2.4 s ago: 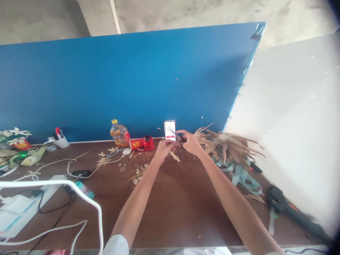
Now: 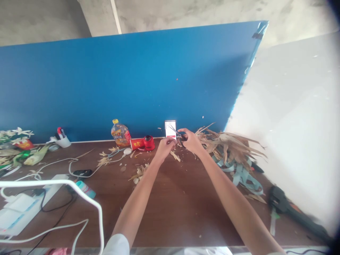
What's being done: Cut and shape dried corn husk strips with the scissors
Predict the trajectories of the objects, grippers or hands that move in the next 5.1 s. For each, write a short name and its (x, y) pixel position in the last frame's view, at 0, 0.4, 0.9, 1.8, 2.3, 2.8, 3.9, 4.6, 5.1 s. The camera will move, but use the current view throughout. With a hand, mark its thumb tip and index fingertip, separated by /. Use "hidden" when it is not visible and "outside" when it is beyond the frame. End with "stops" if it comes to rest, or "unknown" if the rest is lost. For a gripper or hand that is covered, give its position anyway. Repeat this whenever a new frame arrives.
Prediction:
black-handled scissors: (180, 135) (180, 135) (177, 137) (180, 135) (189, 130) (185, 132) (179, 142) stops
small dried corn husk piece: (173, 140) (172, 139) (172, 139) (173, 140) (173, 141) (172, 141) (165, 135) stops
left hand: (175, 141)/(177, 142) (173, 139)/(174, 141) (175, 140)/(175, 143) (177, 141)/(177, 142) (175, 142)/(175, 142) (176, 141)/(172, 142) (166, 136)/(165, 133) (171, 137)/(163, 131) (171, 138)/(165, 133)
right hand: (182, 141)/(178, 132) (180, 142)/(177, 135) (180, 143)/(175, 133) (179, 142)/(178, 134) (183, 135)/(185, 131) (183, 139)/(184, 133) (182, 147)/(178, 147) stops

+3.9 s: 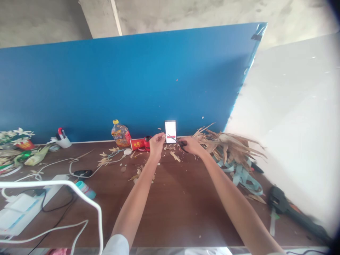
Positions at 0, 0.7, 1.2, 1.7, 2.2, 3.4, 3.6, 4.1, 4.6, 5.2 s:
left hand: (166, 137)/(165, 133) (171, 138)/(163, 132) (171, 139)/(165, 133) (170, 139)/(165, 135) (169, 138)/(168, 138) stops

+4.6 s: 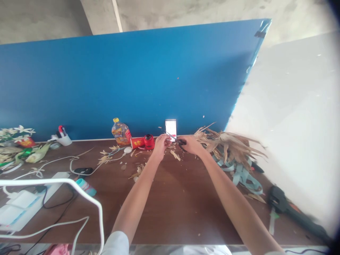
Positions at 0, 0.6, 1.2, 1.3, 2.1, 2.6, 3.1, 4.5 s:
right hand: (181, 145)/(177, 144) (183, 143)/(178, 144) (181, 144)/(176, 141) (181, 144)/(176, 141) (180, 145)/(175, 142) (180, 143)/(177, 143) (179, 143)/(176, 139) (179, 143)/(174, 137)

